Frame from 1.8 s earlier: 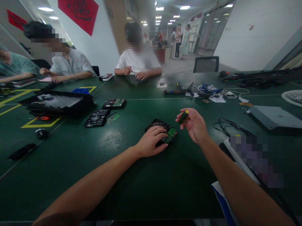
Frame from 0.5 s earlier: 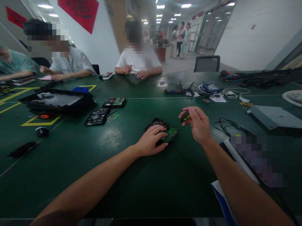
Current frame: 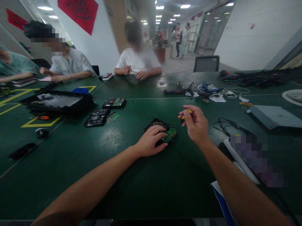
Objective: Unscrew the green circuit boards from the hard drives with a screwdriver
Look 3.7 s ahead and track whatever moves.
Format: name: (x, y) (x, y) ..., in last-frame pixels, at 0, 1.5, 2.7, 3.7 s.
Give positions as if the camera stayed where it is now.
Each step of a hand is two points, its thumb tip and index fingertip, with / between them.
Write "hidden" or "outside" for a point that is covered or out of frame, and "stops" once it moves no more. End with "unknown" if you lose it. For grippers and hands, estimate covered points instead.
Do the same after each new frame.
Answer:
black and yellow screwdriver: (186, 115) (184, 113) (191, 119) (170, 131)
black hard drive: (161, 131) (161, 131) (161, 129) (153, 131)
green circuit board: (170, 134) (170, 134) (165, 130) (152, 121)
left hand: (166, 144)/(169, 136) (166, 144)/(169, 136) (164, 142)/(164, 118) (148, 126)/(150, 125)
right hand: (185, 112)/(183, 106) (179, 119)/(189, 101) (185, 117)/(186, 114) (160, 133)/(161, 123)

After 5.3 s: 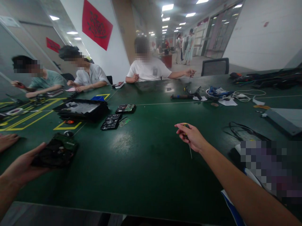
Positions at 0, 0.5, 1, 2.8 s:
black and yellow screwdriver: (187, 135) (188, 135) (187, 135) (180, 135)
right hand: (177, 125)/(176, 126) (177, 125)/(177, 126) (176, 125)/(176, 127) (171, 137)/(174, 135)

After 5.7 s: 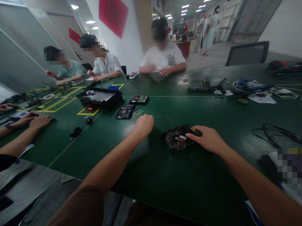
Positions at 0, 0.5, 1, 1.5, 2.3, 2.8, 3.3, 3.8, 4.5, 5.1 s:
black and yellow screwdriver: (197, 132) (203, 130) (210, 127) (212, 128) (212, 127) (209, 129) (199, 130) stops
green circuit board: hidden hidden (195, 126) (198, 125) (196, 123) (193, 126) (183, 135) (181, 137) stops
right hand: (187, 133)/(190, 133) (192, 129)/(196, 132) (195, 123)/(198, 124) (200, 121)/(204, 122) (201, 123)/(204, 122) (198, 124)/(201, 118) (188, 133)/(189, 124) (186, 136)/(187, 127) stops

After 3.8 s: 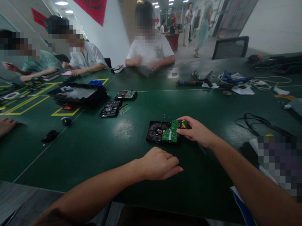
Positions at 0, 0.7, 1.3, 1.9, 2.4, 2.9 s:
black and yellow screwdriver: (187, 126) (185, 126) (187, 126) (189, 123) (195, 122) (194, 121)
green circuit board: (171, 132) (171, 133) (172, 134) (174, 133) (174, 124) (173, 122)
left hand: (182, 170)/(174, 165) (180, 166)/(180, 160) (179, 164)/(178, 160) (180, 168)/(174, 162) (169, 142)/(162, 119) (168, 142)/(171, 127)
right hand: (176, 130)/(177, 121) (176, 131)/(176, 122) (176, 131)/(177, 122) (179, 124)/(179, 121) (186, 123)/(188, 118) (183, 122)/(184, 116)

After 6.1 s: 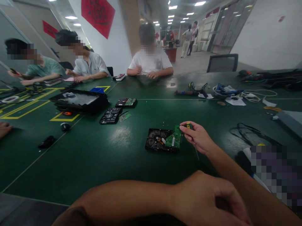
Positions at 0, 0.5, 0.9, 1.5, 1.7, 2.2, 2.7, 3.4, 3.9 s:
black and yellow screwdriver: (190, 129) (187, 131) (186, 131) (184, 132) (181, 135) hidden hidden hidden hidden
black hard drive: (162, 140) (162, 140) (162, 140) (162, 140) (162, 140) (158, 137) (156, 131) (150, 133) (148, 135)
green circuit board: (174, 139) (171, 141) (171, 141) (171, 138) (172, 137) (170, 140) (164, 139) (151, 140) (148, 137)
right hand: (180, 127)/(181, 126) (176, 129)/(178, 128) (175, 131)/(176, 129) (178, 132)/(176, 127) (177, 134)/(171, 130) (179, 130)/(174, 131) (182, 130)/(178, 130) stops

